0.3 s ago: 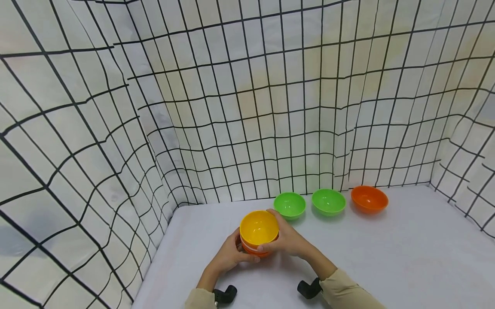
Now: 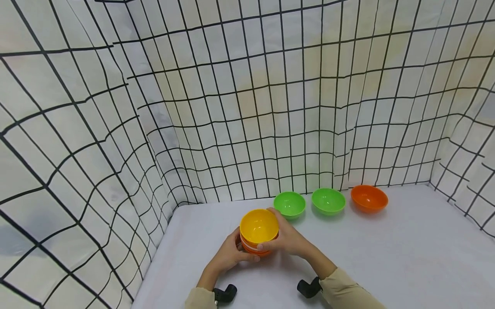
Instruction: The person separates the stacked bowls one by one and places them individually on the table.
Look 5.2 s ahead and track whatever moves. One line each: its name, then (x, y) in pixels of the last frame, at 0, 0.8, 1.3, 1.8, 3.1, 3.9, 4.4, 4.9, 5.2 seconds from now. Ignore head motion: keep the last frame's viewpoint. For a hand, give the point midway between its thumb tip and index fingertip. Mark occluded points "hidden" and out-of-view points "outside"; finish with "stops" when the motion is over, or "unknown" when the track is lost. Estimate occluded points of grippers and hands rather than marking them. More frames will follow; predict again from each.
yellow bowl: (259, 227) (268, 216) (276, 210) (301, 216) (380, 229) (391, 228) stops
right hand: (254, 224) (261, 214) (270, 208) (295, 214) (373, 227) (385, 225) stops

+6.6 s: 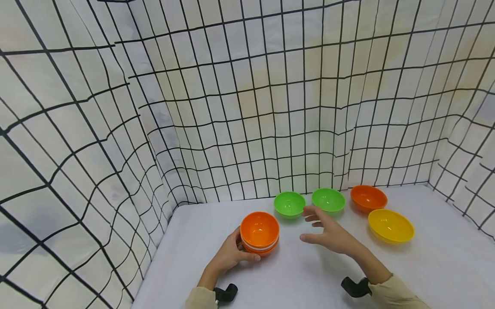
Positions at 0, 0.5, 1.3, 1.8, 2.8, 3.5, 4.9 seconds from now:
orange bowl: (260, 230) (260, 230) (260, 230) (260, 229) (268, 218) (274, 211) (291, 208)
right hand: (291, 221) (265, 228) (253, 228) (254, 227) (262, 216) (267, 211) (284, 207)

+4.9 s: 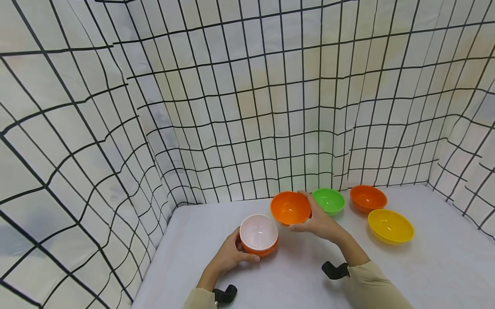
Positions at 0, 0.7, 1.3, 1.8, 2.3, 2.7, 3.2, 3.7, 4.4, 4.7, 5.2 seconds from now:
orange bowl: (290, 209) (316, 224) (331, 231) (336, 230) (337, 230) stops
right hand: (283, 207) (310, 222) (324, 228) (328, 229) (330, 230) stops

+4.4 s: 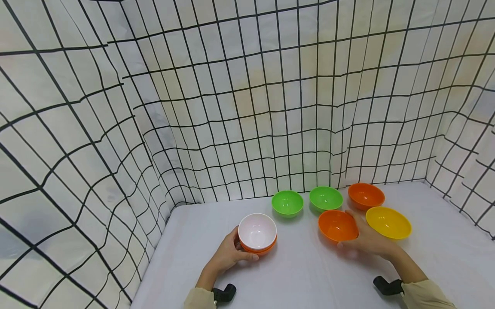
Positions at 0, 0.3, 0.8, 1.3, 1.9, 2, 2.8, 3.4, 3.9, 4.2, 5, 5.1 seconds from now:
white bowl: (258, 231) (258, 231) (258, 231) (258, 231) (258, 231) (258, 231) (257, 231) (257, 231) (259, 229) (262, 224) (276, 217) (279, 217)

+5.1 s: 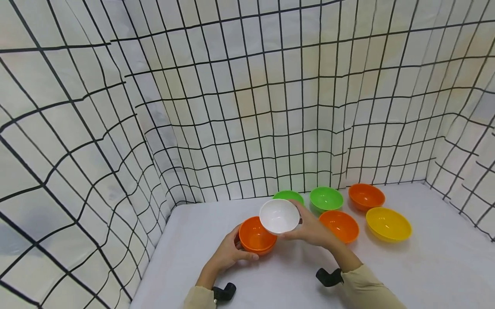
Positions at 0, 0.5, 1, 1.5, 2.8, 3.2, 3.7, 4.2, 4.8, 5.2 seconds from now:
white bowl: (279, 216) (292, 223) (292, 230) (291, 235) (293, 231) (292, 231) (292, 231) (292, 231) (295, 227) (295, 227)
right hand: (274, 217) (285, 223) (286, 228) (285, 235) (286, 232) (286, 232) (287, 231) (286, 230) (280, 225) (264, 227)

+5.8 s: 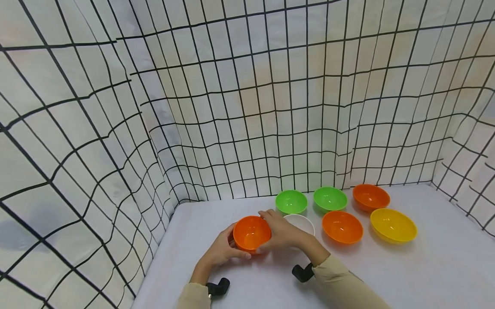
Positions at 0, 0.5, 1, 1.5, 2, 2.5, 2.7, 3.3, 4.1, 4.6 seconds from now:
orange bowl: (252, 233) (250, 233) (250, 231) (254, 224) (259, 221) (262, 222) (260, 225) (258, 232) (254, 240) (252, 239)
orange bowl: (253, 251) (252, 252) (249, 250) (248, 244) (244, 238) (240, 227) (240, 222) (247, 210) (249, 208) (250, 207)
left hand: (240, 235) (240, 235) (240, 235) (240, 235) (237, 231) (232, 227) (232, 225) (233, 213) stops
right hand: (247, 230) (244, 232) (243, 232) (247, 223) (252, 219) (255, 220) (254, 223) (252, 230) (247, 237) (246, 237)

